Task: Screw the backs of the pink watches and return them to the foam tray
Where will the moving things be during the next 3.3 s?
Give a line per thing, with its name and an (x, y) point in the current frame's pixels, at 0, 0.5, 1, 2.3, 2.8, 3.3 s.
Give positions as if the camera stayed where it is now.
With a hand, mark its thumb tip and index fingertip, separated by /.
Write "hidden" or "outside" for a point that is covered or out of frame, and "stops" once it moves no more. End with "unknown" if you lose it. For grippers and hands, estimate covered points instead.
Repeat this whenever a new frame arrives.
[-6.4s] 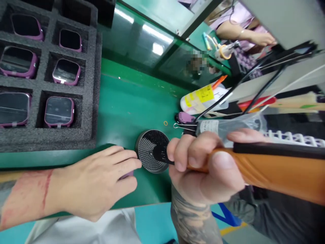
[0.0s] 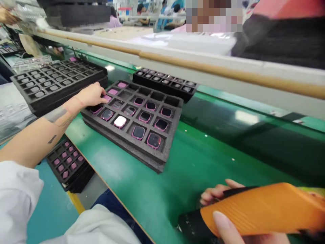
orange electric screwdriver: hidden (290, 240) hidden hidden hidden outside
pink smartwatch: (95, 108) (103, 115) hidden hidden hidden hidden
pink smartwatch: (107, 98) (105, 94) (180, 228) (183, 234) (183, 239) (184, 243)
left hand: (108, 98)/(106, 93) (111, 96)/(110, 88) (190, 236)/(186, 229) (179, 229)/(180, 236) (179, 236)/(174, 234) (177, 238)/(176, 239)

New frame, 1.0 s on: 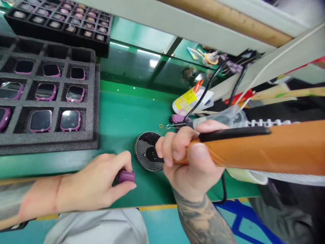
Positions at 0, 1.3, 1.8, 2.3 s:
orange electric screwdriver: (244, 149) hidden hidden (179, 153)
pink smartwatch: (125, 177) (132, 174) (133, 176) (134, 178)

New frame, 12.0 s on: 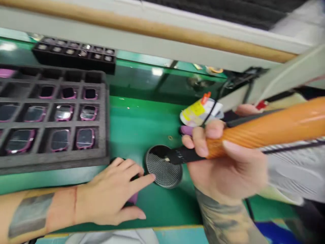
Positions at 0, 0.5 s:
orange electric screwdriver: (251, 134) (274, 152)
right hand: (222, 131)/(237, 106) (220, 148)/(226, 135)

